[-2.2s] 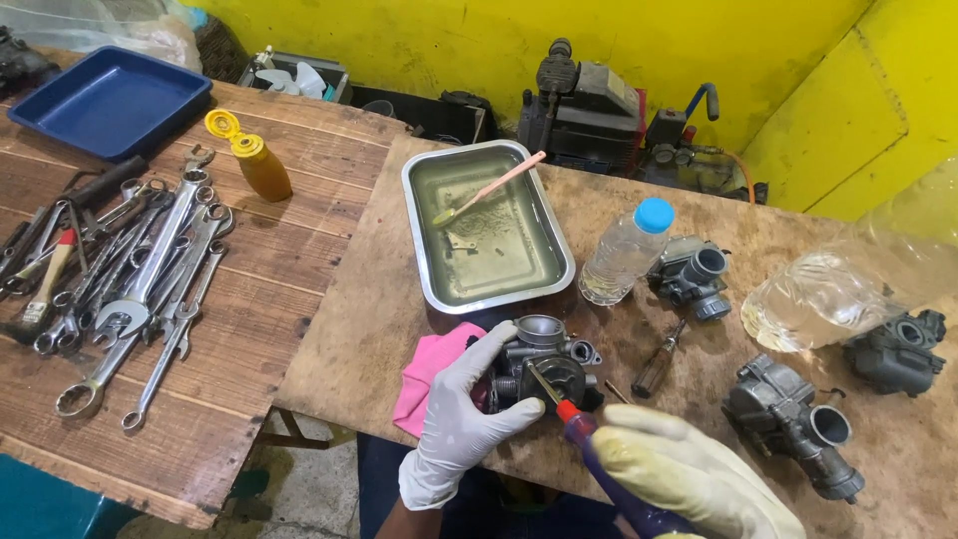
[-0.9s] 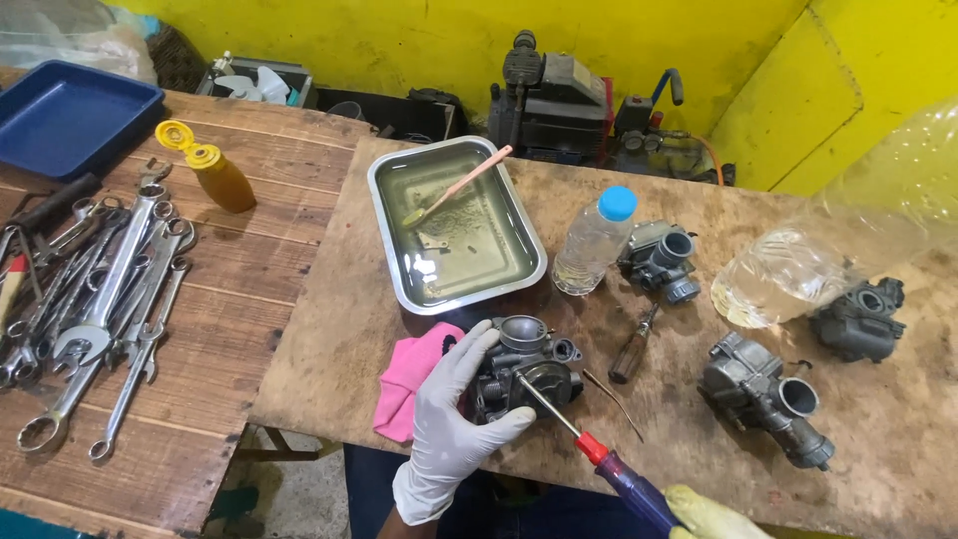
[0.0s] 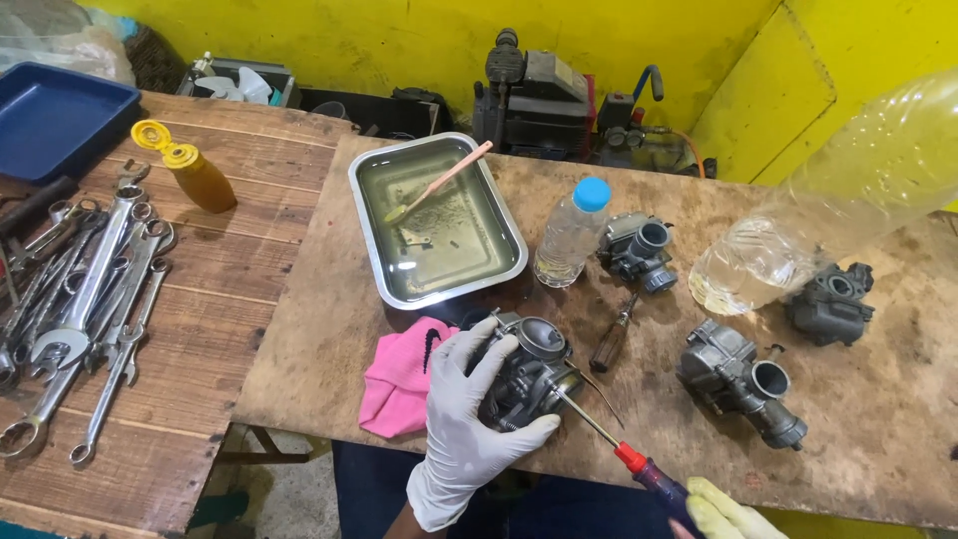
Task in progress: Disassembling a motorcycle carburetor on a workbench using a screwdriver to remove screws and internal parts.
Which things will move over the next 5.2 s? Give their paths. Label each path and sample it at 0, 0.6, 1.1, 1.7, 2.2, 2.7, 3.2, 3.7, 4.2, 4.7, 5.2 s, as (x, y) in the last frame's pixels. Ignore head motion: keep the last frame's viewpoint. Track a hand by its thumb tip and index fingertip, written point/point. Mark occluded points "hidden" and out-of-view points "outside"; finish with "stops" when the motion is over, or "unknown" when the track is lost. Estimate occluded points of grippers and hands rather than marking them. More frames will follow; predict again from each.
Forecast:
screwdriver with purple and red handle: (633, 461) (641, 470) (643, 481) (648, 477) (647, 494) (647, 484) (673, 396) (635, 354) stops
large carburetor with round metal cap: (519, 377) (537, 378) (551, 371) (552, 371) (558, 371) (554, 376) (538, 372) (524, 361) (521, 366) (518, 369) (529, 375)
left hand: (558, 416)/(514, 339) (573, 416)/(538, 347) (578, 412)/(557, 347) (580, 410)/(559, 350) (581, 407)/(567, 351) (578, 418)/(560, 354) (574, 412)/(528, 340) (543, 399)/(498, 326) (539, 403)/(497, 329) (547, 422)/(473, 319) (509, 449)/(460, 312)
right hand: (671, 523)/(692, 492) (645, 489)/(661, 458) (648, 525)/(654, 466) (645, 491)/(653, 464) (644, 514)/(651, 487) (644, 510)/(646, 479) (673, 453)/(698, 397) (611, 401)/(639, 355) (548, 425)/(580, 330) (524, 423)/(538, 335) (531, 431)/(566, 358)

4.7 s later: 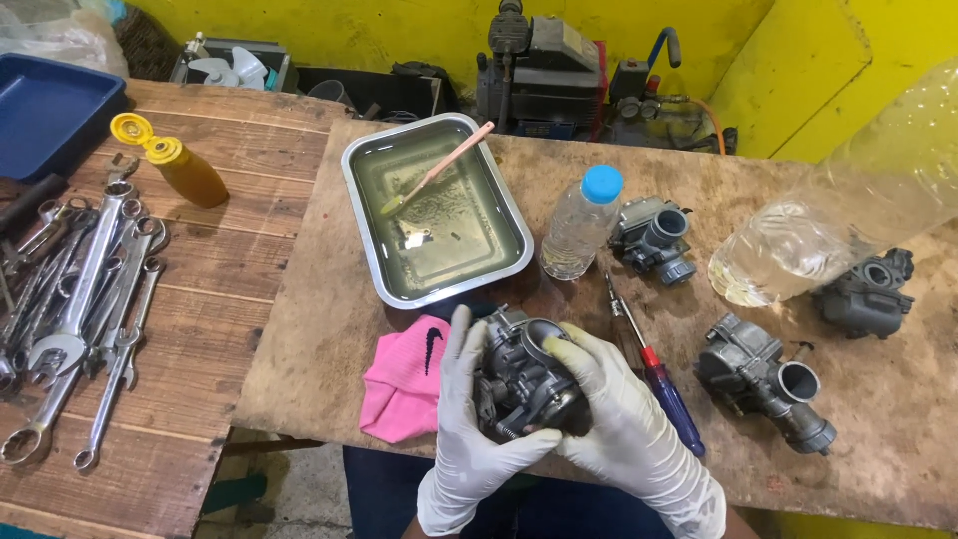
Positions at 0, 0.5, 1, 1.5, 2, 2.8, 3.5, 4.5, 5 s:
large carburetor with round metal cap: (527, 377) (538, 387) (526, 418) (537, 418) (589, 374) (601, 360) (816, 483) (890, 401) (908, 399)
left hand: (558, 437)/(478, 326) (516, 477)/(464, 317) (478, 398)/(505, 341) (412, 403)/(489, 327) (427, 407)/(491, 335) (435, 406)/(496, 335) (450, 395)/(504, 333) (460, 398)/(510, 335) (463, 399)/(508, 335)
right hand: (534, 430)/(548, 340) (541, 442)/(579, 367) (539, 465)/(563, 416) (539, 478)/(580, 400) (633, 427)/(634, 353) (668, 392)/(604, 341) (703, 419)/(617, 396) (936, 511)/(899, 458) unknown

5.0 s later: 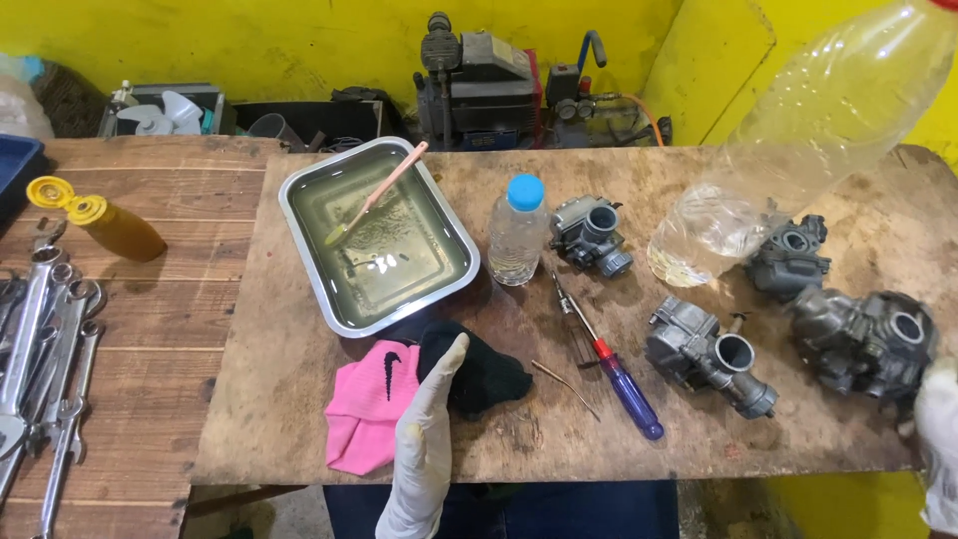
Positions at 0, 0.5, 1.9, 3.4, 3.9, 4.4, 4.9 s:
gray carburetor with long neck: (708, 353) (708, 353) (708, 353) (666, 354) (693, 349) (693, 347) (698, 359)
left hand: (412, 424)/(456, 352) (416, 427)/(455, 354) (418, 424)/(456, 351) (423, 405)/(445, 347) (418, 422)/(446, 347) stops

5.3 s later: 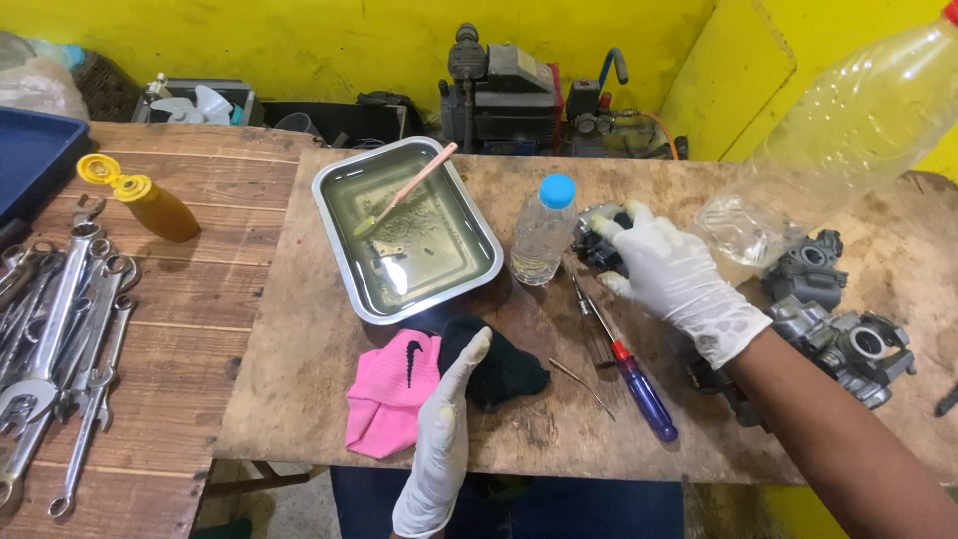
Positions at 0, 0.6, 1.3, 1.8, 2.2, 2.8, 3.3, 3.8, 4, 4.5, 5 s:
small silver carburetor: (606, 241) (607, 243) (642, 276) (583, 351) (549, 355) (526, 360) (538, 364) (499, 363) (488, 365) (483, 360) (505, 343)
left hand: (451, 378)/(475, 339) (444, 410)/(473, 340) (445, 407)/(470, 337) (441, 411)/(475, 341) (452, 407)/(474, 339) (509, 420)/(451, 330) (515, 426)/(464, 330) (512, 407)/(458, 325) (500, 398)/(443, 326) (476, 381)/(446, 325) (462, 407)/(453, 345)
right hand: (609, 279)/(595, 223) (626, 248)/(612, 221) (648, 298)/(644, 235) (604, 354)/(584, 297) (564, 353)/(545, 308) (542, 364)/(527, 311) (562, 349)/(523, 309) (520, 366)/(506, 310) (510, 367)/(494, 312) (499, 355)/(487, 305) (525, 317)/(509, 294)

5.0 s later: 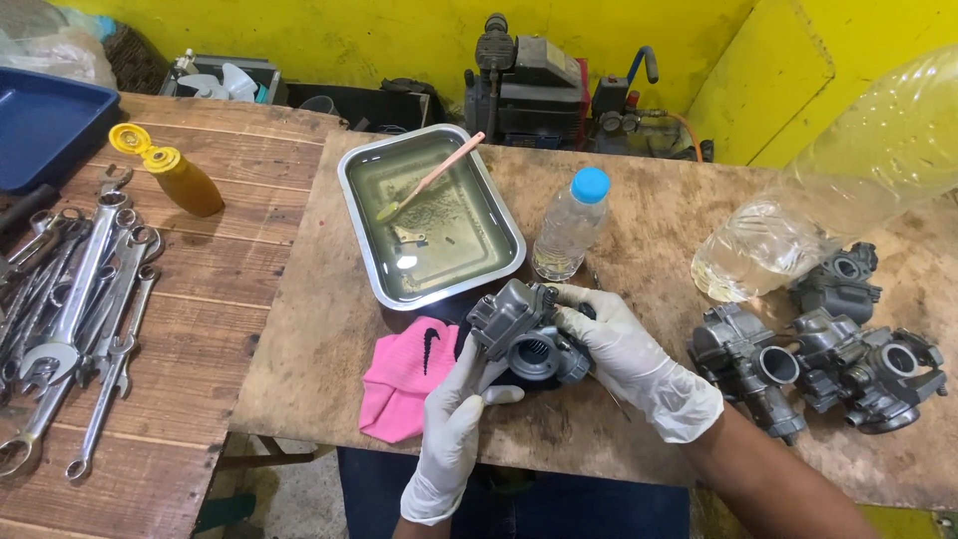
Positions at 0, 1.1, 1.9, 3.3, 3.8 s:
small silver carburetor: (525, 337) (508, 348) (508, 344) (514, 356) (514, 356)
left hand: (480, 398)/(472, 335) (492, 371)/(483, 322) (500, 373)/(482, 318) stops
right hand: (548, 311)/(532, 288) (545, 359)/(516, 289) (537, 344)/(525, 282) (643, 412)/(660, 345) (636, 383)/(654, 347)

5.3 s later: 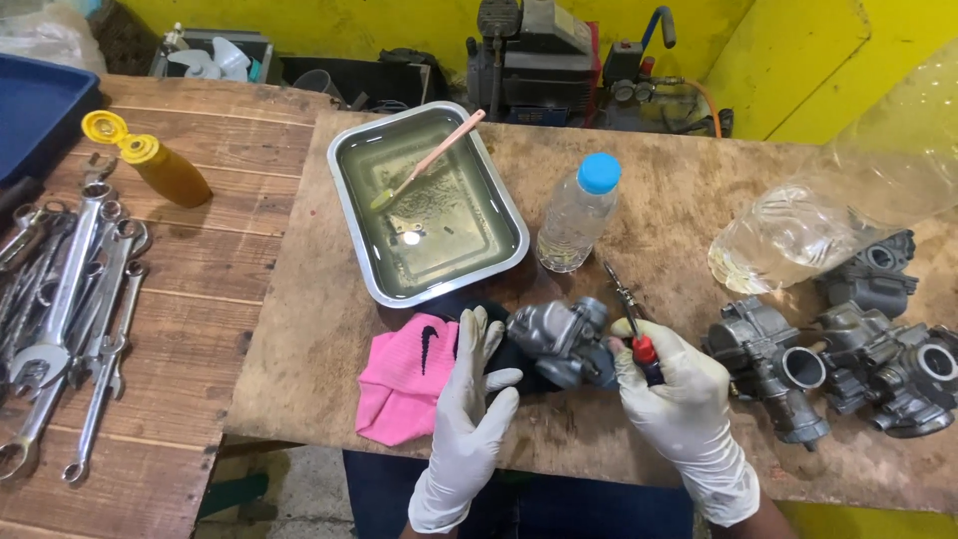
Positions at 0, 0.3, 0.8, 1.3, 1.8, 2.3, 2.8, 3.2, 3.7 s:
screwdriver with purple and red handle: (644, 352) (633, 355) (638, 357) (646, 395) (644, 409) (661, 407) (652, 368) (679, 254) (613, 249)
left hand: (512, 389)/(466, 319) (514, 389)/(468, 318) (500, 389)/(463, 322) (492, 392)/(461, 331) (474, 390)/(455, 337) (448, 402)/(460, 364) (579, 363)/(597, 329) (632, 282)/(641, 229) (583, 257)/(573, 238)
right hand: (615, 345)/(623, 324) (610, 351)/(623, 326) (617, 361)/(632, 316) (631, 389)/(637, 364) (630, 401)/(629, 371) (659, 391)/(651, 371) (646, 353)/(648, 330) (663, 255)/(679, 230) (650, 262)/(643, 239)

